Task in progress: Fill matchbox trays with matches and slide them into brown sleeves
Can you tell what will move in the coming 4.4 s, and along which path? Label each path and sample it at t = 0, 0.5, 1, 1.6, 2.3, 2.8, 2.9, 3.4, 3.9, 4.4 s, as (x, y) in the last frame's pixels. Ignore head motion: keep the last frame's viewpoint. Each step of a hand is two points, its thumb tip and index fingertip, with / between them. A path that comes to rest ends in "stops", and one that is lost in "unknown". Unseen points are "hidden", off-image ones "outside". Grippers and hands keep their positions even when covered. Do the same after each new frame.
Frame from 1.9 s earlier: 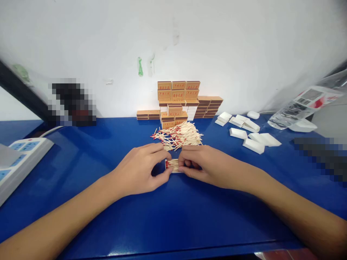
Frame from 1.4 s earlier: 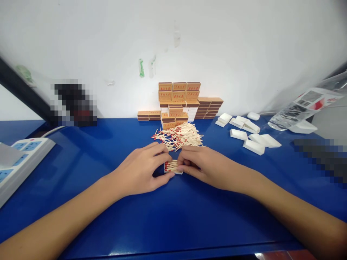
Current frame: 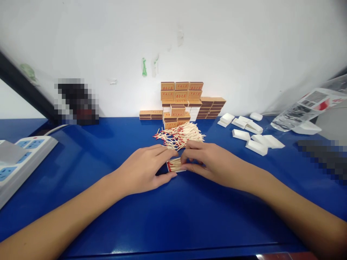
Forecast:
red-tipped matchstick: hidden hidden hidden hidden hidden hidden hidden (184, 168) (181, 175) (181, 175)
left hand: (175, 172)/(178, 158) (175, 172)/(179, 158) (175, 173)/(170, 169) (175, 175)/(170, 169) (168, 150)/(162, 143) (177, 179)/(171, 162) (177, 178)/(171, 164) (176, 174)/(170, 165) (178, 175)/(170, 165) (177, 175)/(168, 167)
right hand: (183, 164)/(185, 166) (183, 160)/(183, 162) (184, 160)/(180, 163) (169, 150)/(171, 148) (179, 153)/(184, 153) (184, 165)/(184, 164) (187, 166)/(189, 164) (188, 165)/(190, 167) (185, 166)/(189, 170) (183, 166)/(186, 169)

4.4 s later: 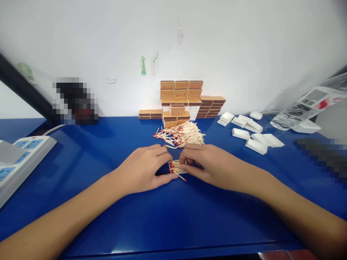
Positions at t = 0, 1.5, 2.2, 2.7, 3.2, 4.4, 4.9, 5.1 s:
white tray filled with matches: (178, 167) (178, 166) (178, 163) (175, 160) stops
red-tipped matchstick: (180, 176) (180, 176) (180, 176) (180, 176) hidden (173, 149) hidden hidden
left hand: (177, 175)/(168, 167) (177, 172)/(168, 166) (176, 171)/(169, 163) (173, 167)/(167, 160) stops
right hand: (183, 166)/(186, 169) (175, 163)/(180, 166) (182, 151)/(174, 154) (176, 151)/(175, 154) (174, 167)/(176, 167) (180, 151)/(176, 153) (179, 157)/(180, 161) (179, 160)/(178, 163)

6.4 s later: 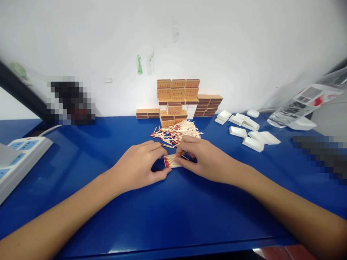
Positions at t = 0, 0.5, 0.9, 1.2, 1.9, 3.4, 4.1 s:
right hand: (178, 159)/(179, 161) (178, 159)/(178, 161) (178, 159)/(180, 161) (178, 160)/(179, 161) (176, 159)/(179, 160) (183, 153)/(186, 156) (211, 130)/(214, 131)

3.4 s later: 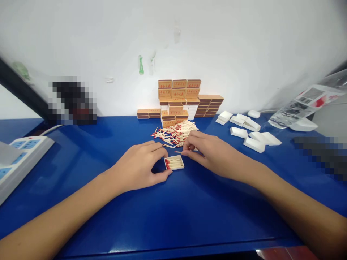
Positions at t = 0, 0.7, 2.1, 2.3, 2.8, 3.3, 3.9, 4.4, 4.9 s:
red-tipped matchstick: hidden hidden hidden hidden (205, 142) (179, 155) hidden hidden hidden
right hand: (184, 153)/(187, 156) (212, 130)/(215, 131) (203, 142)/(208, 144) (207, 141)/(211, 143) (211, 146)/(213, 147) (187, 159)/(190, 160) (183, 162)/(186, 164) (182, 157)/(181, 160) (213, 132)/(212, 134)

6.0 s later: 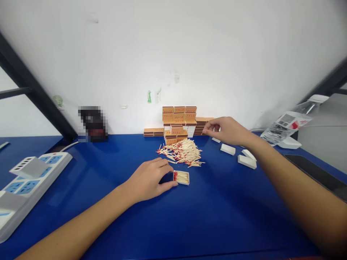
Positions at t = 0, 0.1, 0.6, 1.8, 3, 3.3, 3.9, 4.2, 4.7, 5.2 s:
white tray filled with matches: (181, 178) (181, 178) (181, 178) (181, 178) (182, 176) (188, 164) (189, 157) (189, 158) (190, 159) (187, 155)
brown matchbox sleeve: (201, 119) (201, 119) (200, 122) hidden (175, 161) (172, 157) (174, 158) (174, 158) (174, 159) (174, 156)
left hand: (177, 183)/(174, 174) (177, 183)/(177, 168) (178, 183)/(176, 175) (178, 177)/(179, 165) (172, 169)/(172, 157) (169, 165)/(168, 152) stops
right hand: (206, 130)/(207, 133) (209, 122)/(209, 120) (204, 126)/(202, 124) (208, 141)/(213, 137) (187, 185)/(188, 174) (192, 172)/(192, 164) (194, 165)/(191, 154) (196, 164)/(192, 155) (197, 165)/(189, 153) (191, 162)/(185, 152)

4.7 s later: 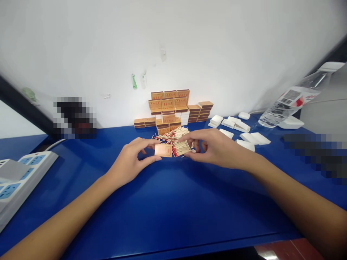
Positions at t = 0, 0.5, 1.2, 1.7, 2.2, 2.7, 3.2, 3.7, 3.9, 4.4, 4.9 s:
brown matchbox sleeve: (163, 150) (162, 147) (166, 148) (165, 147) (156, 138) (128, 122) (149, 115) stops
empty white matchbox tray: (227, 133) (227, 133) (227, 133) (227, 133) (227, 133) (227, 133) (227, 133) (227, 133) (227, 133) (209, 140) (177, 169)
left hand: (159, 158)/(160, 142) (160, 157)/(159, 141) (162, 159)/(160, 143) (164, 157)/(161, 141) (154, 146)/(151, 133) (130, 124)/(126, 119) (149, 118)/(147, 113) (146, 126)/(143, 122) (146, 141)/(145, 139) (160, 155)/(159, 149) (175, 180)/(172, 162)
right hand: (188, 154)/(179, 143) (181, 152)/(176, 142) (176, 141)/(176, 149) (184, 134)/(174, 136) (182, 139)/(172, 131) (182, 144)/(181, 147) (185, 139)/(185, 143) (210, 118)/(208, 122) (225, 121)/(230, 125) (210, 147)/(211, 142) (187, 146)/(187, 143)

